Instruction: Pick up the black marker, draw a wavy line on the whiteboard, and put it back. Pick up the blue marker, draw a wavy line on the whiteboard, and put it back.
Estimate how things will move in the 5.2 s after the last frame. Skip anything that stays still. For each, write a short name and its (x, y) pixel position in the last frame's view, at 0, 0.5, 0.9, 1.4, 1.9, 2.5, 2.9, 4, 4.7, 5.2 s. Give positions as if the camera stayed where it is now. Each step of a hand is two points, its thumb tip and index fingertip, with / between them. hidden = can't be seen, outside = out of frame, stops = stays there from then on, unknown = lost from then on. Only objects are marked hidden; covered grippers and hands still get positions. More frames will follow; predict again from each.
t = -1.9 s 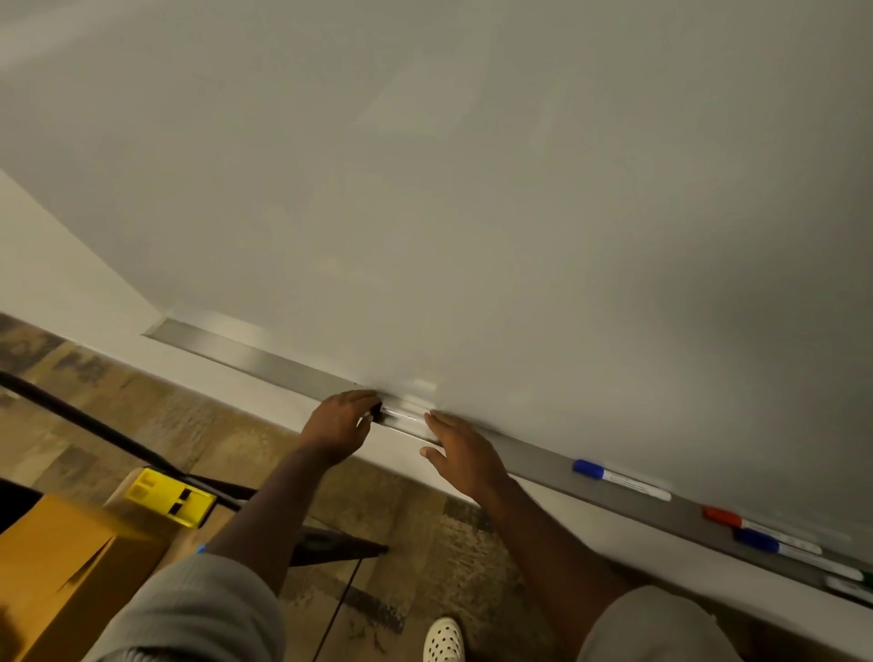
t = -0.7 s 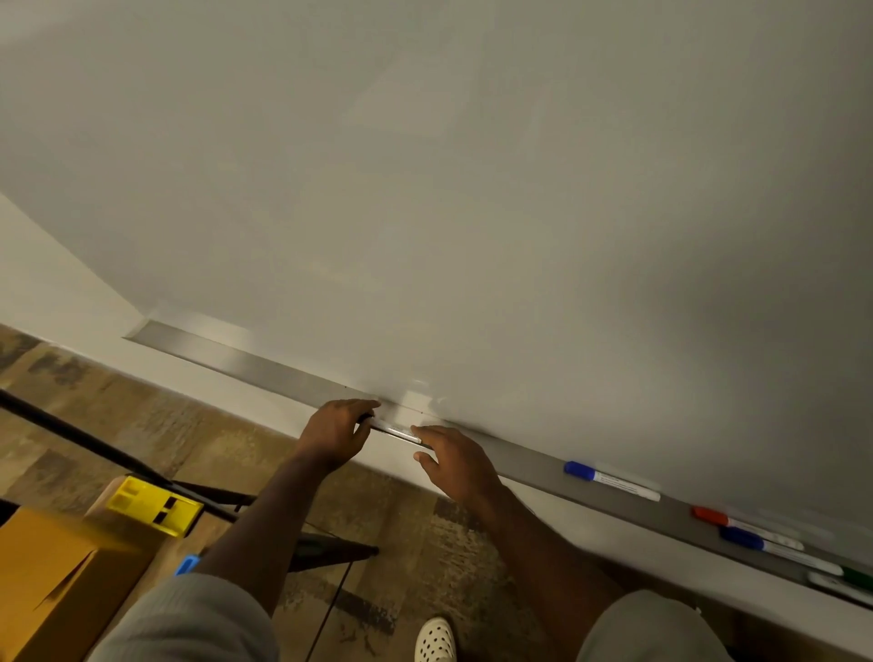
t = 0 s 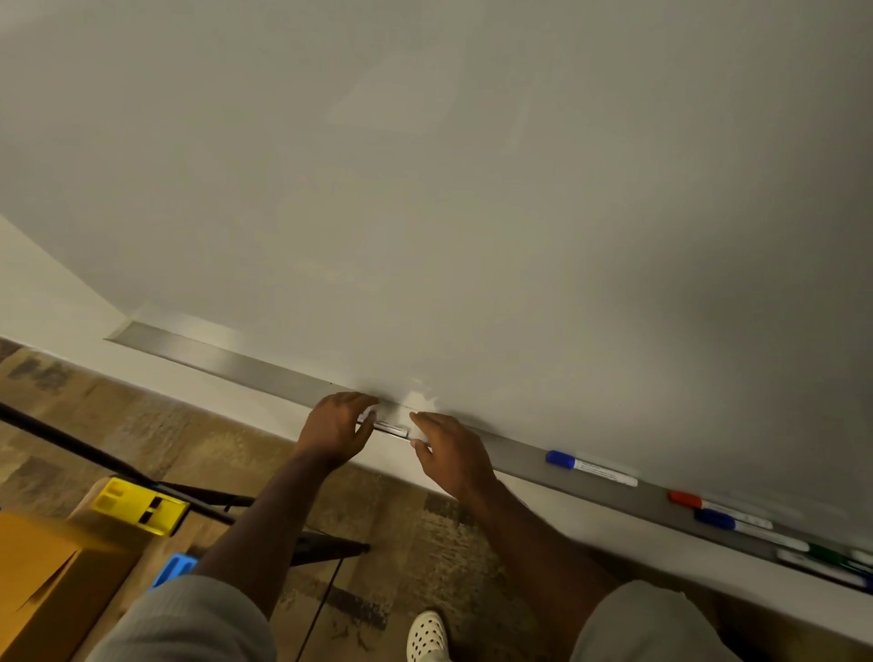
blue-capped whiteboard marker: (591, 468) (591, 468) (567, 461) (559, 467) (592, 468) outside outside hidden hidden hidden
left hand: (373, 415)/(375, 401) (511, 443)/(507, 441) (563, 479)/(569, 468) (556, 488)/(562, 476) (627, 478)/(625, 467) outside unknown
right hand: (416, 439)/(414, 411) (552, 460)/(548, 440) (628, 515)/(631, 492) (633, 528)/(635, 511) (708, 503)/(704, 492) unknown

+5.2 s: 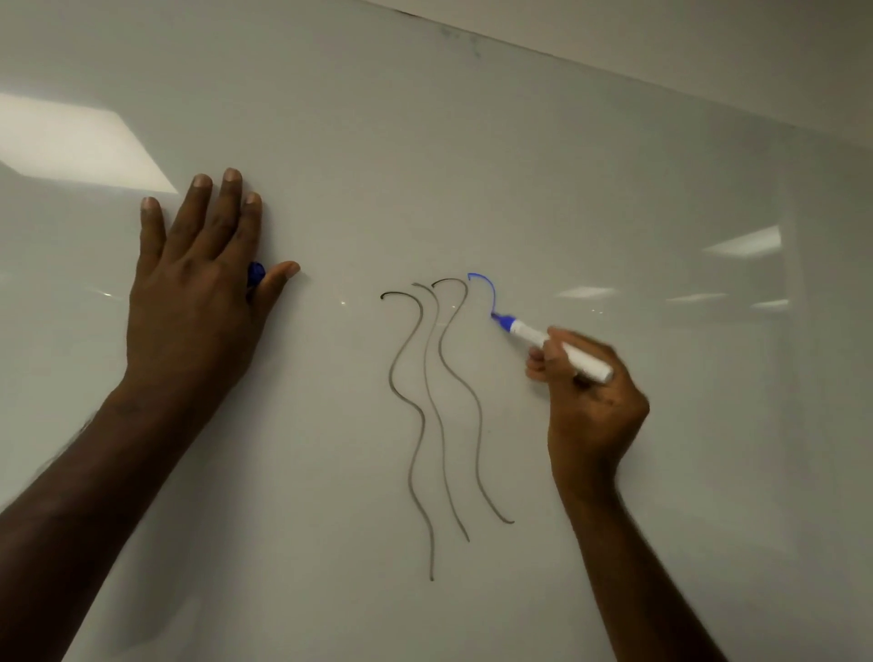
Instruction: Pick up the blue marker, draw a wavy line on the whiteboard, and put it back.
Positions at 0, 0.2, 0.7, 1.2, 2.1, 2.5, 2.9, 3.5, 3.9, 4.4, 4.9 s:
blue-capped whiteboard marker: (552, 348) (588, 471) (564, 345) (533, 412) (540, 355) (596, 585) (668, 619) outside outside outside outside
left hand: (281, 259)/(240, 187) (282, 260)/(241, 191) (279, 255)/(238, 186) (278, 255)/(239, 187) (275, 256)/(240, 189) (279, 259)/(243, 192) (258, 321)/(259, 349) outside outside outside outside
right hand: (551, 345)/(554, 337) (592, 469)/(586, 460) (564, 349)/(571, 324) (533, 410)/(533, 394) (539, 357)/(538, 340) (596, 580)/(590, 560) (680, 626)/(678, 603) outside outside outside outside

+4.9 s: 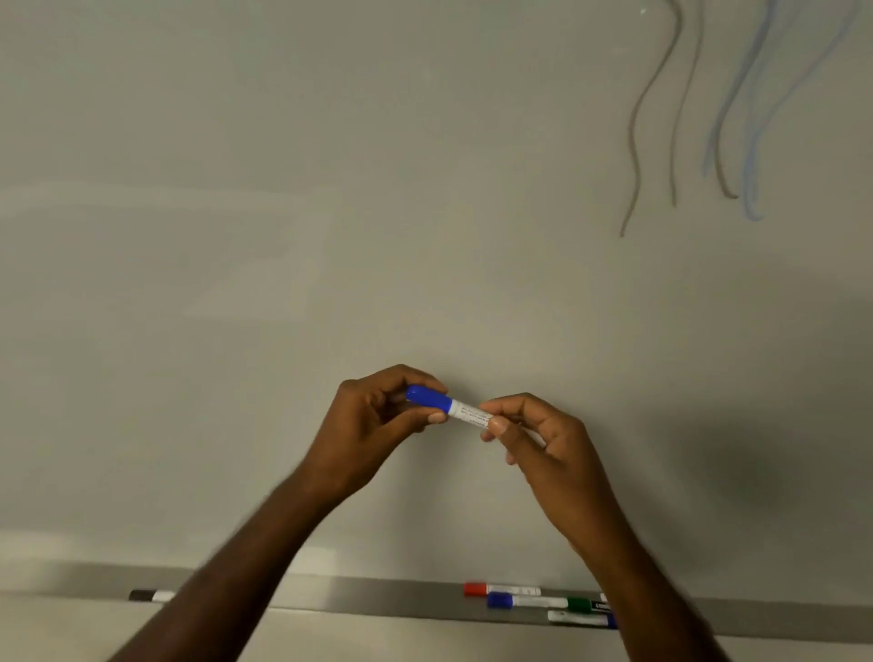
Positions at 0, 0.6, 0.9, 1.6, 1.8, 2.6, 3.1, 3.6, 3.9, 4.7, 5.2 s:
blue-capped whiteboard marker: (475, 416) (250, 528) (195, 559) (183, 592) (186, 592) (182, 591) (183, 589) (203, 580) (180, 581) stops
left hand: (440, 413)/(442, 390) (203, 521)/(212, 506) (154, 552)/(163, 543) (139, 584)/(144, 583) (141, 590)/(148, 582) (146, 571)/(153, 579) (150, 564)/(153, 574) (187, 558)/(190, 557) (206, 579)/(205, 566) (220, 578)/(207, 554) (336, 610)/(322, 571)
right hand: (492, 414)/(480, 412) (265, 538)/(253, 524) (216, 585)/(202, 566) (209, 631)/(193, 598) (208, 632)/(193, 596) (205, 613)/(192, 593) (207, 595)/(193, 569) (217, 582)/(214, 562) (249, 584)/(244, 563) (222, 603)/(241, 558) (351, 603)/(365, 560)

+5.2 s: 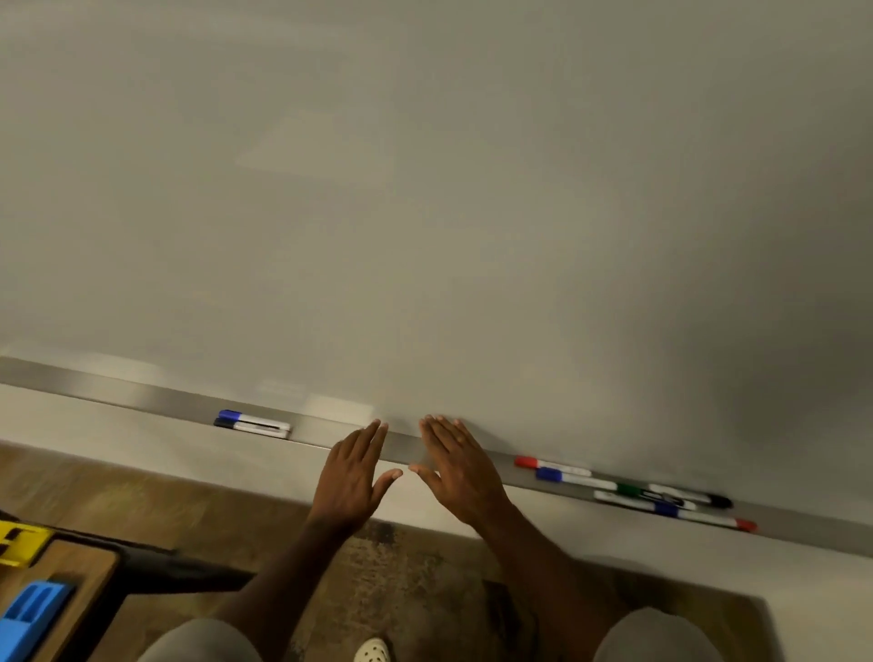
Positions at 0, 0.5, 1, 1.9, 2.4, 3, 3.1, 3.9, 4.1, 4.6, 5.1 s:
blue-capped whiteboard marker: (576, 479) (576, 479) (577, 479) (609, 461) (739, 390) (736, 342) (723, 339) (731, 308) (752, 305) outside outside
left hand: (399, 463)/(384, 429) (560, 482)/(552, 452) (549, 497)/(555, 488) (597, 458)/(594, 456) (742, 399)/(734, 363) (716, 303)/(734, 283) (701, 298)/(726, 280) (706, 260)/(731, 244) (723, 255)/(745, 243) (412, 119)/(450, 112) (859, 28)/(804, 121)
right hand: (414, 459)/(425, 425) (604, 490)/(605, 468) (614, 506)/(614, 497) (645, 469)/(642, 458) outside/(833, 387) outside/(837, 320) outside/(822, 318) outside/(852, 290) outside outside outside

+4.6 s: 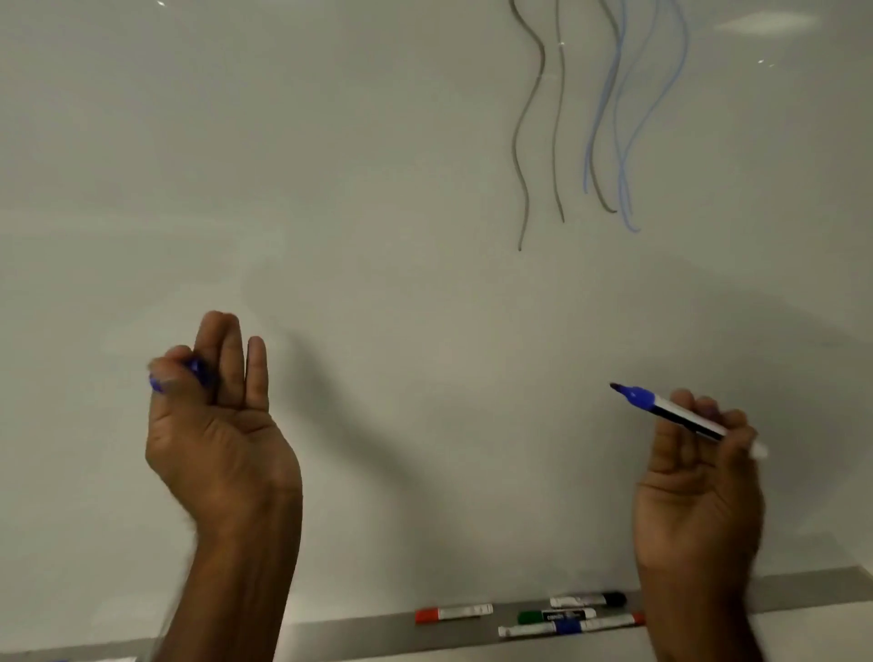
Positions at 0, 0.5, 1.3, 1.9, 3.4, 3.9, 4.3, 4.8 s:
blue-capped whiteboard marker: (689, 420) (644, 318) outside outside (569, 172) outside (603, 46) (629, 253)
left hand: (179, 358)/(206, 351) (416, 294)/(421, 335) outside outside outside outside outside outside
right hand: (734, 426)/(726, 404) (711, 319)/(672, 297) outside outside (548, 163)/(555, 157) outside (587, 27)/(602, 21) (611, 241)/(621, 227)

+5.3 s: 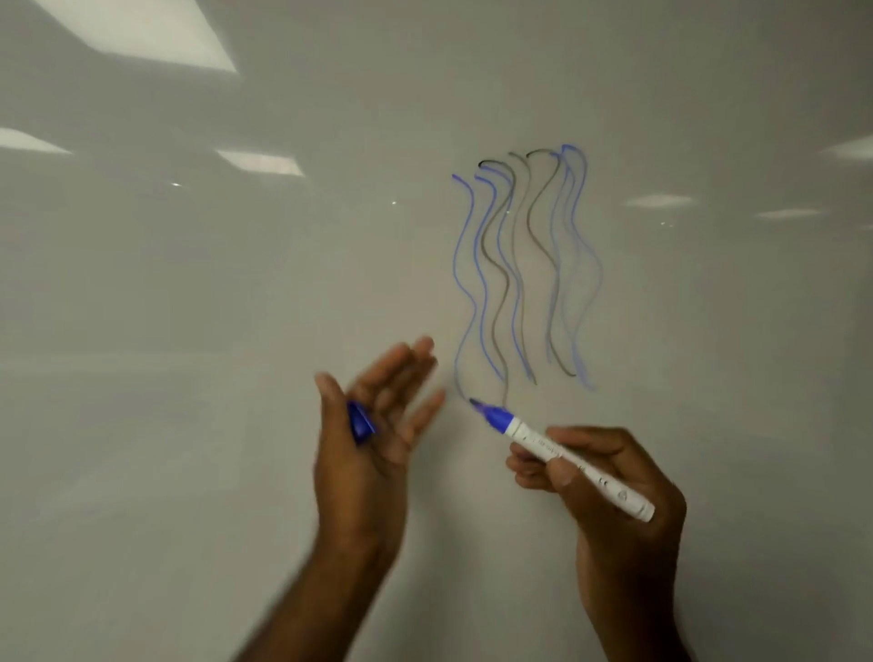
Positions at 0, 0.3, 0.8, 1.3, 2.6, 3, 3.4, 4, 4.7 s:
blue-capped whiteboard marker: (565, 460) (480, 575) (470, 549) (470, 547) outside outside outside outside outside
left hand: (337, 366)/(416, 352) (347, 463)/(416, 427) (358, 460)/(420, 416) (394, 472)/(453, 493) outside outside outside outside outside
right hand: (549, 464)/(552, 441) (468, 568)/(462, 545) (457, 553)/(460, 514) (466, 535)/(451, 529) outside outside outside outside outside

